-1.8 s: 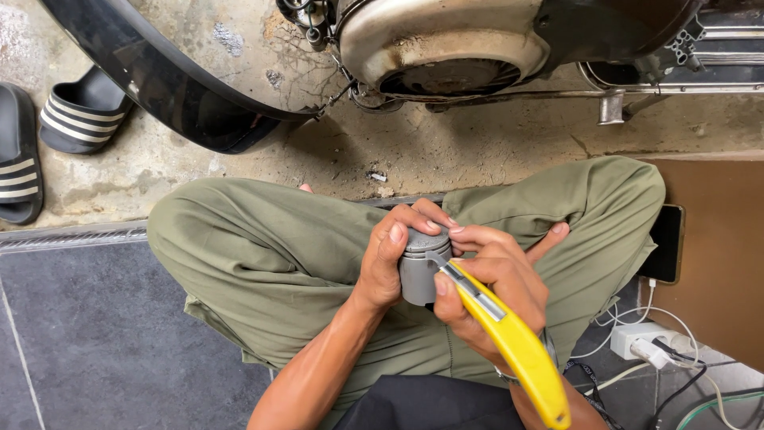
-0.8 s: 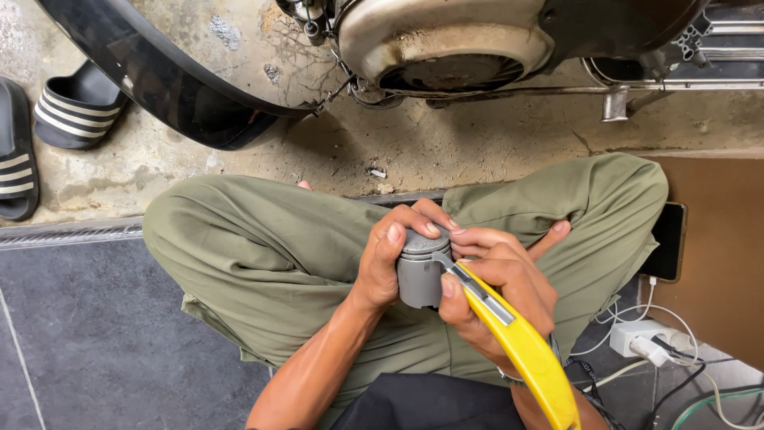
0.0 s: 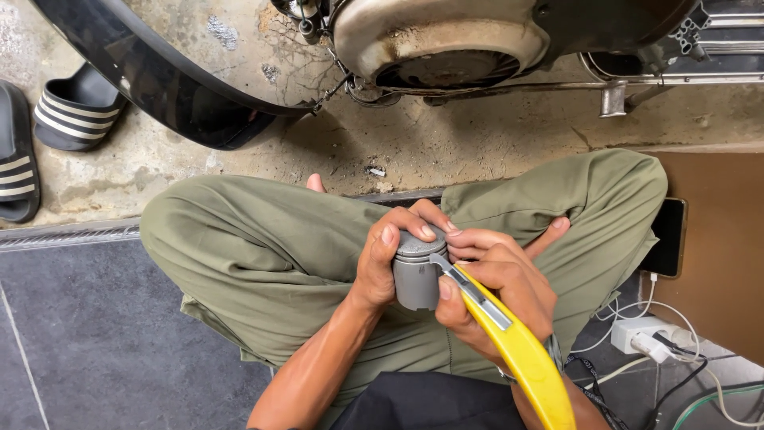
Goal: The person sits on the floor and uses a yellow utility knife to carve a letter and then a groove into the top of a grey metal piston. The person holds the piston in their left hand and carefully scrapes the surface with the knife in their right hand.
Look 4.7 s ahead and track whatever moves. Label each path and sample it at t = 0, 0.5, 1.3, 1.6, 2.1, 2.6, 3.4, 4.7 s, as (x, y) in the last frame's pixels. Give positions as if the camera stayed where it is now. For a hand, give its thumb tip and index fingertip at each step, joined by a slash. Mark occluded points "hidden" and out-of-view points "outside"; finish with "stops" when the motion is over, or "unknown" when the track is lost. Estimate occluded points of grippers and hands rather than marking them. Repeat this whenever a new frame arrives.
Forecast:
grey metal piston: (419, 269) (420, 267) (433, 258) (424, 258) (424, 261) (424, 264) (423, 269) (425, 244)
yellow utility knife: (514, 342) (506, 344) (516, 327) (493, 333) (500, 328) (510, 330) (555, 327) (500, 315)
left hand: (394, 229)/(429, 242) (397, 230)/(431, 242) (404, 229)/(436, 236) (402, 226)/(428, 241) (405, 227)/(421, 231) (403, 226)/(421, 234) (398, 230)/(423, 230) (398, 227)/(425, 213)
right hand: (447, 278)/(462, 277) (439, 278)/(453, 276) (454, 263)/(471, 268) (437, 270)/(454, 273) (438, 270)/(455, 274) (444, 272)/(463, 278) (482, 287)/(485, 275) (443, 257)/(455, 256)

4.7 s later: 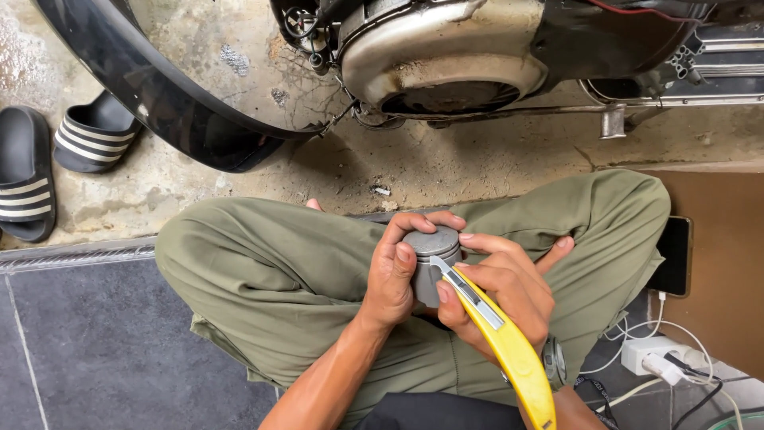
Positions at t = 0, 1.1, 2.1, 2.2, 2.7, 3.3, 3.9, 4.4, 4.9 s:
right hand: (449, 279)/(460, 278) (446, 274)/(461, 281) (450, 272)/(465, 278) (457, 273)/(470, 275) (435, 270)/(455, 270) (434, 272)/(455, 272) (445, 277)/(460, 283) (457, 275)/(470, 282) (446, 271)/(465, 273)

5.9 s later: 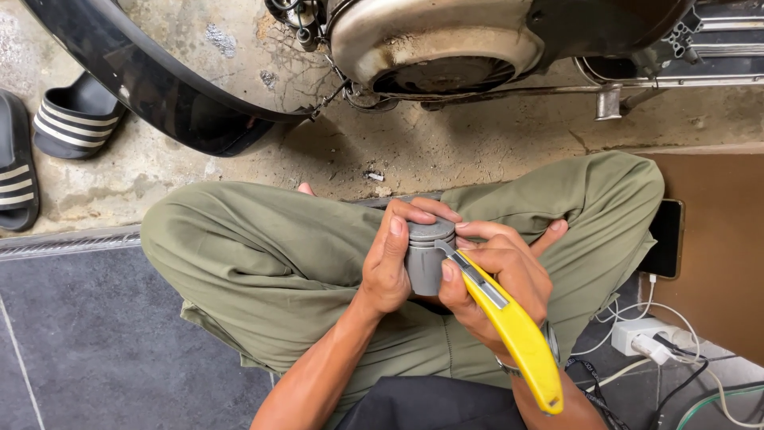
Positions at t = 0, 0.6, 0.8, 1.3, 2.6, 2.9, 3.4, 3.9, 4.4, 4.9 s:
yellow utility knife: (511, 315) (512, 326) (499, 329) (511, 328) (508, 330) (510, 329) (510, 332) (503, 329) (506, 331) (573, 292)
right hand: (438, 257)/(458, 258) (452, 265)/(465, 269) (442, 267)/(457, 275) (451, 266)/(463, 272) (446, 270)/(460, 269) (447, 268)/(463, 271) (446, 271)/(463, 273) (442, 271)/(456, 272) (446, 272)/(459, 273) (498, 264)/(502, 253)

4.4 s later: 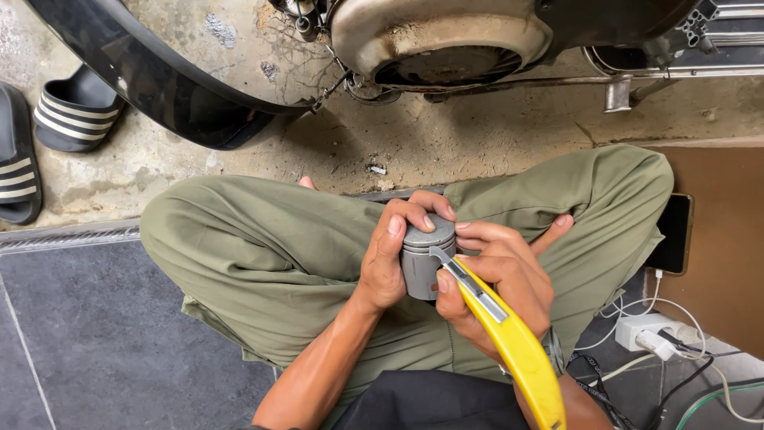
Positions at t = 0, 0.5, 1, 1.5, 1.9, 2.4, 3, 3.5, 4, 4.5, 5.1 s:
grey metal piston: (426, 257) (430, 260) (432, 257) (429, 249) (433, 246) (436, 243) (440, 239) (441, 240) (439, 239) (435, 232) (431, 228)
yellow utility knife: (510, 331) (580, 291) (573, 278) (534, 311) (518, 310) (530, 309) (550, 287) (559, 281) (544, 290) (541, 293) (535, 285)
left hand: (397, 222)/(428, 230) (391, 224)/(430, 229) (391, 226)/(431, 227) (396, 230)/(422, 210) (398, 222)/(431, 211) (407, 237)/(432, 205) (452, 265)/(444, 191) (465, 256)/(452, 204) (466, 250)/(448, 203) (461, 243)/(437, 190) (455, 239)/(426, 181)
right hand: (448, 270)/(462, 271) (503, 262)/(506, 251) (499, 252)/(501, 241) (463, 263)/(474, 255) (454, 268)/(467, 254) (463, 265)/(476, 257) (477, 242)/(482, 240) (482, 242)/(490, 241) (467, 248)/(482, 244) (466, 248)/(480, 246) (464, 246)/(474, 243)

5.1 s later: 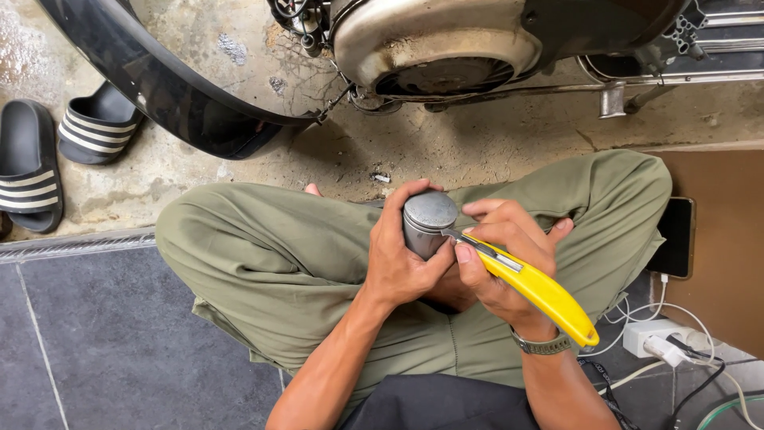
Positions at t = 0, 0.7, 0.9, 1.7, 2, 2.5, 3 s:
grey metal piston: (429, 227) (440, 230) (441, 231) (440, 238) (439, 237) (437, 240) (431, 242)
yellow utility knife: (528, 278) (559, 268) (562, 269) (553, 273) (554, 272) (568, 265) (566, 267)
left hand: (453, 238)/(423, 183) (467, 250)/(435, 179) (464, 254)/(441, 187) (462, 261)/(439, 199) (461, 260)/(439, 199) (457, 265)/(443, 199) (444, 260)/(447, 198)
right hand: (459, 241)/(470, 240) (484, 239)/(485, 245) (485, 239)/(485, 247) (476, 245)/(478, 254) (477, 243)/(479, 252) (488, 238)/(491, 252) (488, 244)/(483, 250)

